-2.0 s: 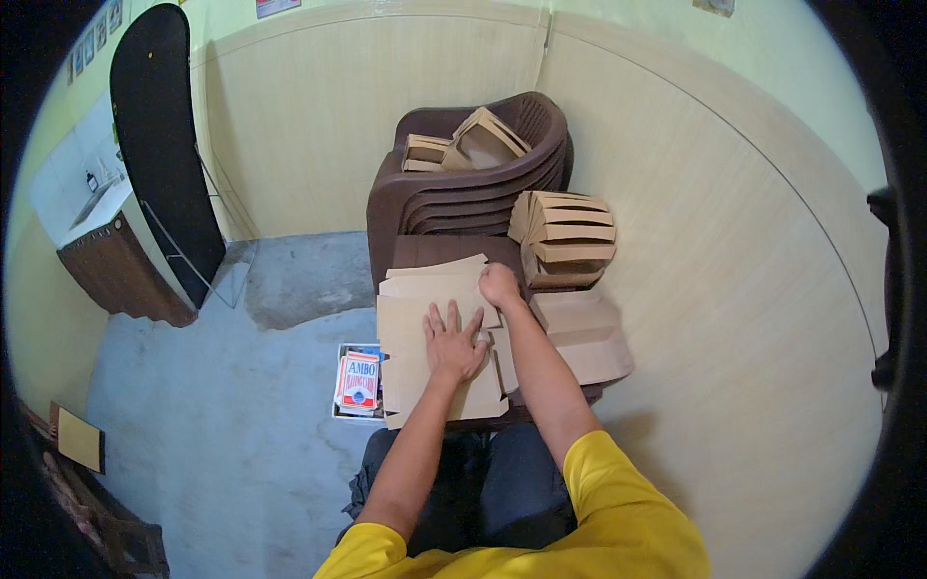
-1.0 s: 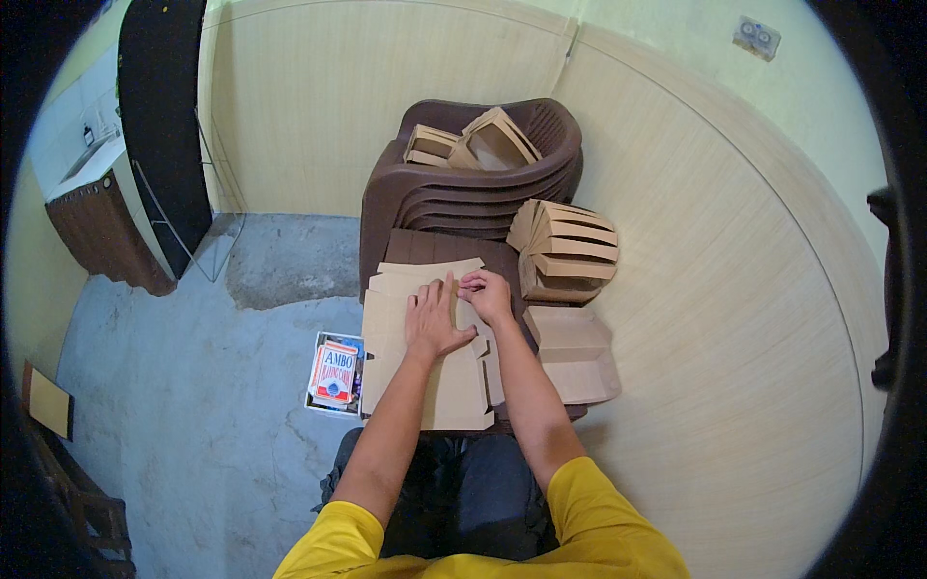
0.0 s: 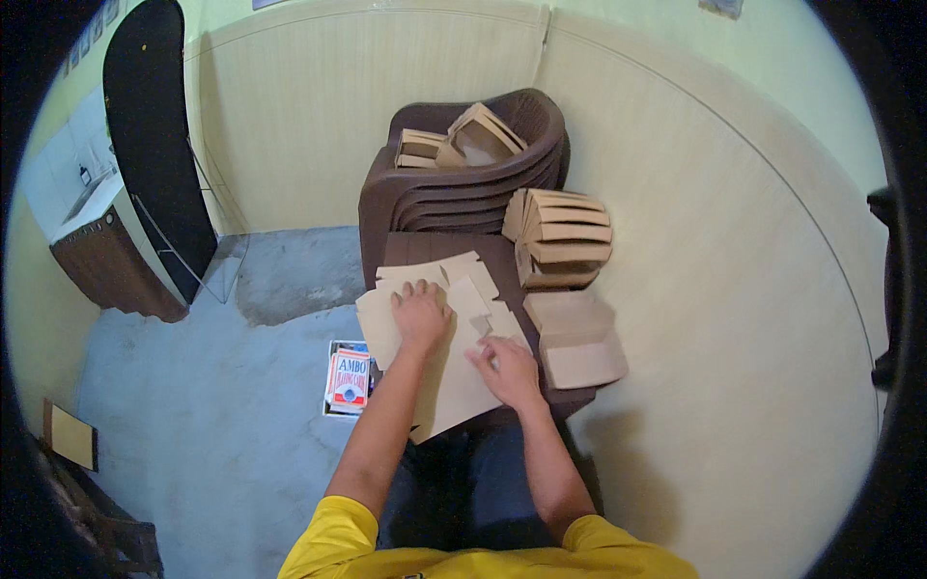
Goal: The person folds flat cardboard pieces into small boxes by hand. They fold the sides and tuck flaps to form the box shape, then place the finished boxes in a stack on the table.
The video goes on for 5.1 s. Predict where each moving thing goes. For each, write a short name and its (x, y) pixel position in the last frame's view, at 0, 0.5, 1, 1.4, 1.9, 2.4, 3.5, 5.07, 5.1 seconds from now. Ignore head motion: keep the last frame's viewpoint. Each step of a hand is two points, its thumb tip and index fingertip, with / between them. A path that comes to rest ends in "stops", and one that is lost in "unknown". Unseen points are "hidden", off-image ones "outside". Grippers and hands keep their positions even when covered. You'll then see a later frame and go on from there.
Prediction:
brown cardboard box blank: (442, 352) (426, 343) (438, 348) (439, 326) stops
left hand: (448, 313)/(434, 286) (407, 320)/(391, 303) (446, 338)/(414, 328) (455, 342)/(435, 309) (471, 344)/(453, 311) (471, 352)/(452, 317) (477, 357)/(454, 319) stops
right hand: (475, 356)/(484, 343) (522, 349)/(530, 329) (507, 351)/(515, 337) (494, 367)/(504, 362) (491, 362)/(502, 352) (466, 397)/(489, 362) (490, 372)/(493, 366) (496, 319)/(487, 324) (494, 320)/(482, 325)

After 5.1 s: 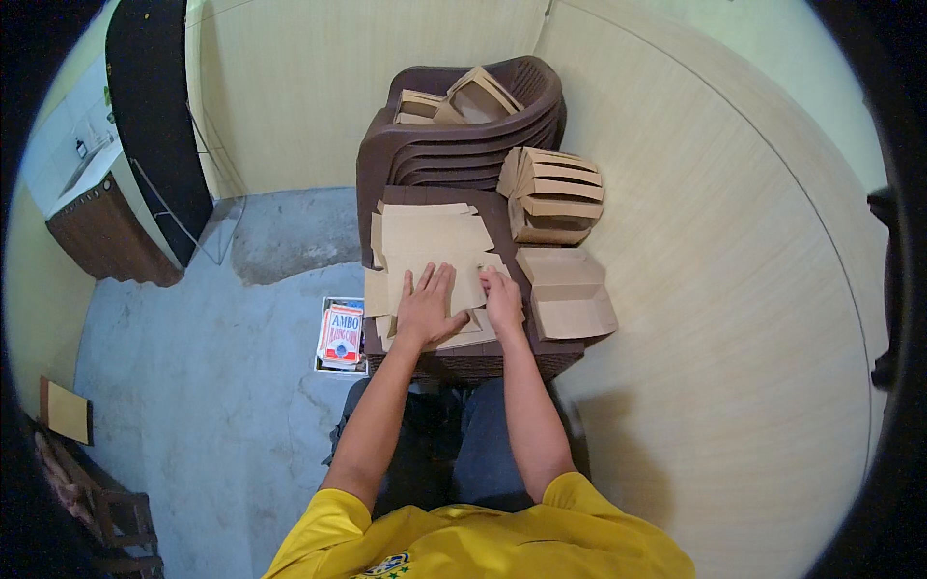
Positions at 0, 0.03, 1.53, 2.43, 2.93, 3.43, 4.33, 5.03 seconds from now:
left hand: (462, 305)/(454, 268) (462, 304)/(452, 267) (459, 294)/(455, 271) (448, 287)/(449, 274) (454, 290)/(452, 275) (458, 291)/(455, 273) (463, 293)/(457, 267) (459, 267)/(456, 241)
right hand: (488, 267)/(479, 273) (486, 268)/(474, 273) (475, 275)/(483, 259) (480, 273)/(493, 252) (477, 261)/(483, 252) (478, 290)/(494, 266) (479, 255)/(504, 239) (485, 237)/(491, 252)

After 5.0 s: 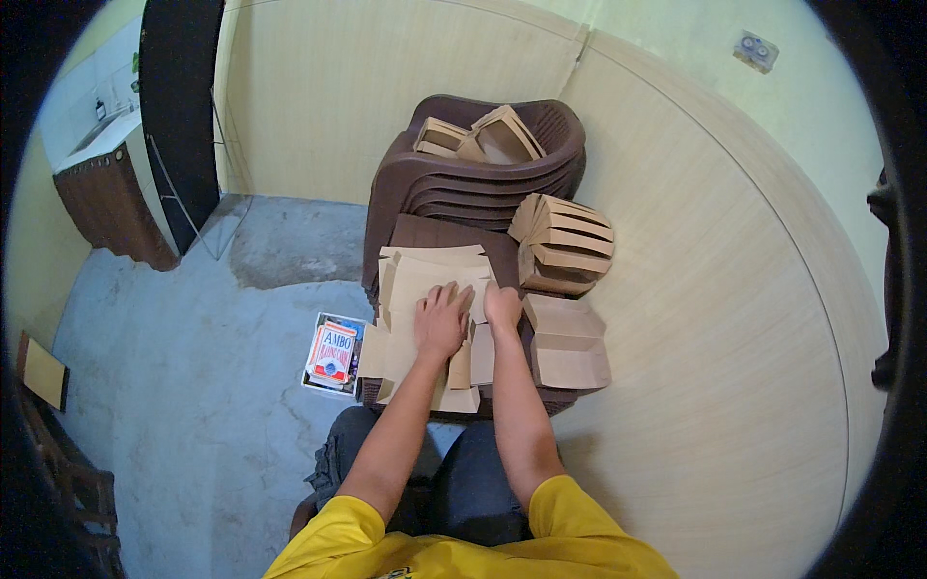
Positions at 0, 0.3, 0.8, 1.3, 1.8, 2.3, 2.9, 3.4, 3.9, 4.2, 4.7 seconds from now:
left hand: (463, 310)/(463, 284) (460, 312)/(465, 283) (465, 314)/(464, 296) (463, 313)/(465, 295) (461, 296)/(455, 272) (479, 308)/(461, 274) (479, 308)/(466, 276) (472, 310)/(463, 279) (470, 292)/(453, 261) (459, 280)/(448, 271) (469, 414)/(461, 401)
right hand: (492, 282)/(495, 298) (478, 297)/(472, 304) (468, 320)/(483, 299) (468, 296)/(477, 282) (486, 268)/(509, 265) (487, 264)/(490, 256) (476, 286)/(501, 259) (475, 282)/(488, 268) (494, 295)/(507, 275) (455, 369)/(459, 352) (474, 363)/(483, 343)

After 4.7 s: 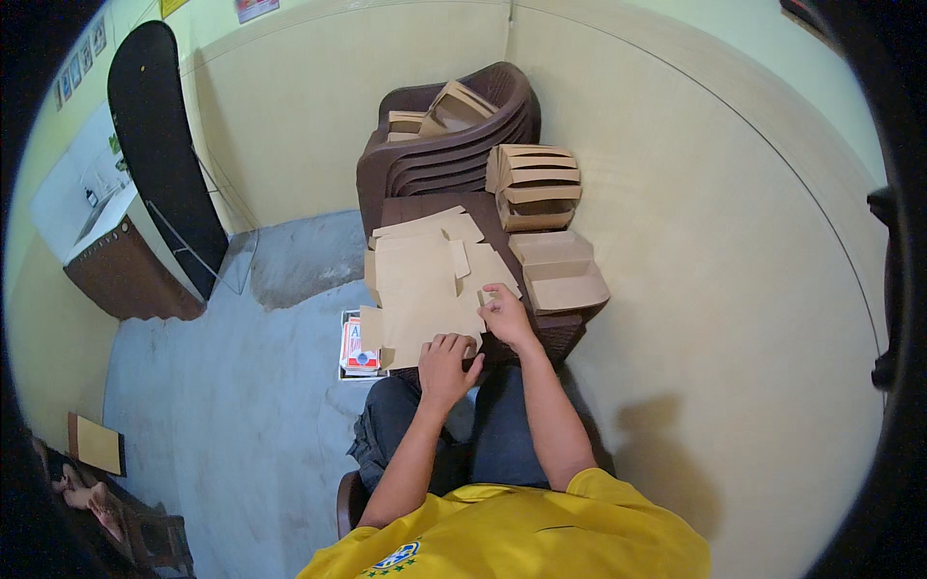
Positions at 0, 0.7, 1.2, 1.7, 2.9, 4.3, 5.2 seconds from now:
brown cardboard box blank: (422, 294) (415, 286) (411, 281) (415, 286) (406, 302) stops
left hand: (480, 354)/(470, 344) (455, 325)/(456, 325) (456, 325)/(458, 326) (458, 328)/(461, 330) (453, 320)/(450, 314) (459, 313)/(458, 314) (456, 320)/(458, 319)
right hand: (479, 310)/(483, 290) (466, 321)/(473, 302) (466, 319)/(470, 303) (466, 324)/(468, 310) (477, 314)/(480, 302) (467, 318)/(484, 295) (466, 325)/(485, 303)

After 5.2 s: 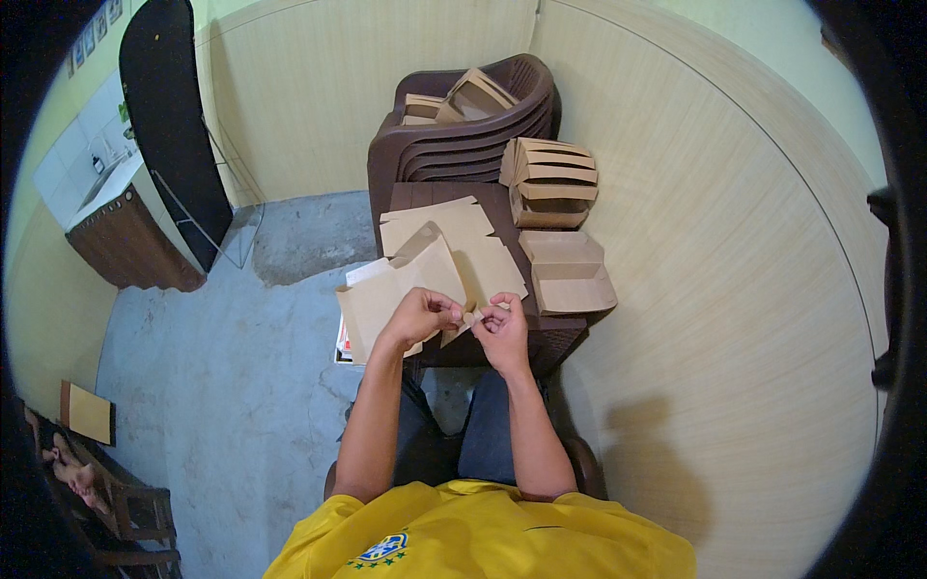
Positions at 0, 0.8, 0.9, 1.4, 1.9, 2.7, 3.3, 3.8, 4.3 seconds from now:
brown cardboard box blank: (404, 292) (398, 313) (399, 312) (407, 348) (416, 356) (449, 335) (429, 292) stops
left hand: (459, 314)/(461, 313) (461, 311)/(463, 307) (462, 310)/(464, 308) (470, 311)/(473, 308) (472, 308)/(472, 305) (480, 335)/(467, 301) (461, 313)/(459, 306) (463, 302)/(466, 299) (466, 304)/(469, 300)
right hand: (469, 320)/(490, 299) (469, 311)/(489, 304) (470, 311)/(487, 305) (474, 315)/(485, 313) (472, 311)/(476, 305) (484, 314)/(487, 303) (483, 304)/(480, 305) (473, 302)/(477, 300) (475, 303)/(481, 303)

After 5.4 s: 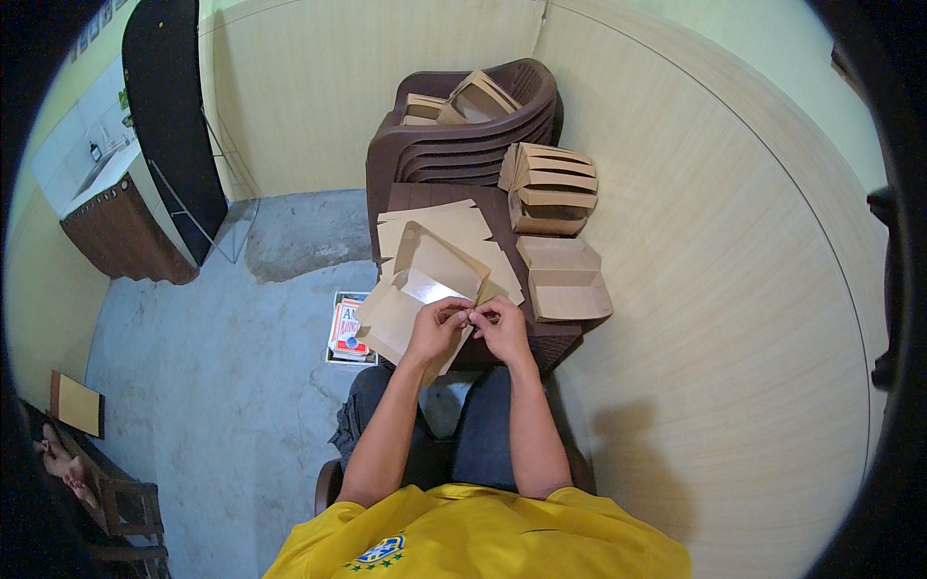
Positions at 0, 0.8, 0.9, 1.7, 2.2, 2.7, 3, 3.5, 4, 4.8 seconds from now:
brown cardboard box blank: (422, 297) (416, 305) (418, 304) (450, 289) (411, 277) (420, 293) (416, 292) (410, 320) (410, 319) (404, 326)
left hand: (466, 314)/(470, 306) (465, 313)/(464, 309) (466, 314)/(467, 310) (437, 342)/(439, 340) (455, 299)/(444, 294) (459, 300)/(445, 310) (450, 306)/(449, 306) (449, 316)/(451, 312) stops
right hand: (470, 315)/(471, 312) (472, 320)/(471, 319) (471, 318)/(471, 316) (510, 289)/(526, 268) (470, 322)/(476, 310) (458, 318)/(462, 311) (463, 317)/(466, 312) (463, 315)/(468, 305) stops

